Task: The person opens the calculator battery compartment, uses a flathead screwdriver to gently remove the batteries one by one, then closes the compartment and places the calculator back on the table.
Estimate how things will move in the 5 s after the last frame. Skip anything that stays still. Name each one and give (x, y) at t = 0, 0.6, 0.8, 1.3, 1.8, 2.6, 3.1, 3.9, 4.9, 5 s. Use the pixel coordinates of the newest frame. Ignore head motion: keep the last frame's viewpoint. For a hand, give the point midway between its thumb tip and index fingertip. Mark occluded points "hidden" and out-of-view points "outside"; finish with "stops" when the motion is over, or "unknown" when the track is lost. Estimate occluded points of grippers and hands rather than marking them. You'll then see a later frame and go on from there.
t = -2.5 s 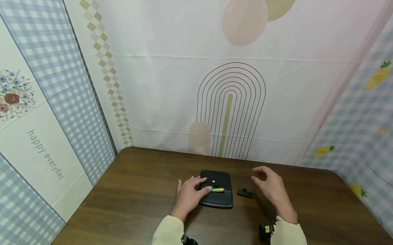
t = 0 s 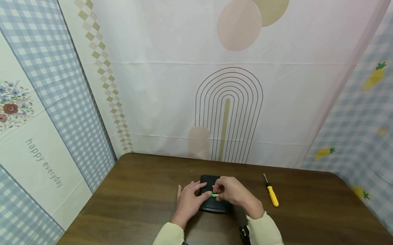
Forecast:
green and gold battery: (216, 195) (216, 195) (216, 195) (218, 193) (230, 180) (241, 186) stops
right hand: (217, 197) (218, 196) (218, 196) (221, 193) (232, 181) (243, 185) (243, 185) (249, 187) (243, 195) (244, 195)

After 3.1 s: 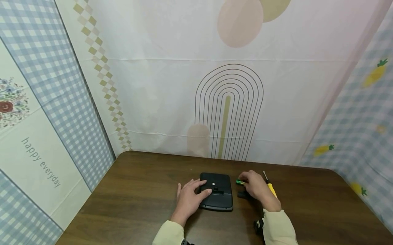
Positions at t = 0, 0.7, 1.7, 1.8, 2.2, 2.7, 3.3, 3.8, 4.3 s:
black battery cover: (243, 195) (243, 195) (241, 195) (241, 194) (241, 192) (240, 188) (229, 188) (220, 188) (216, 190)
right hand: (243, 182) (249, 185) (244, 192) (244, 193) (244, 190) (243, 184) (231, 183) (222, 184) (218, 185)

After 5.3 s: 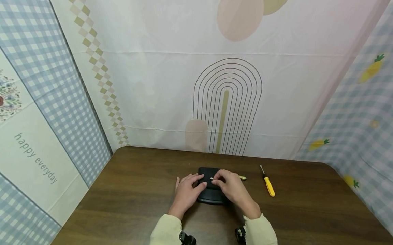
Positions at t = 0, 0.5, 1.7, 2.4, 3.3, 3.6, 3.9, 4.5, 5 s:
black calculator: (212, 186) (212, 186) (212, 186) (212, 186) (215, 186) (215, 186) (215, 185) (218, 181) (215, 171)
right hand: (214, 182) (214, 182) (216, 182) (217, 182) (227, 179) (229, 179) (229, 177) (233, 173) (231, 171)

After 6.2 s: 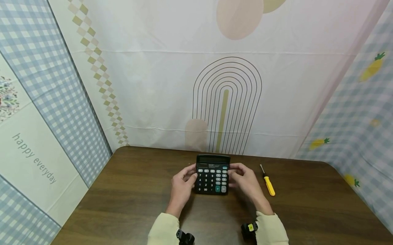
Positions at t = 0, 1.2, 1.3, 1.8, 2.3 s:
black calculator: (212, 175) (213, 180) (213, 180) (213, 182) (213, 183)
left hand: (198, 168) (199, 176) (199, 176) stops
right hand: (231, 169) (229, 176) (229, 176) (230, 178) (230, 179)

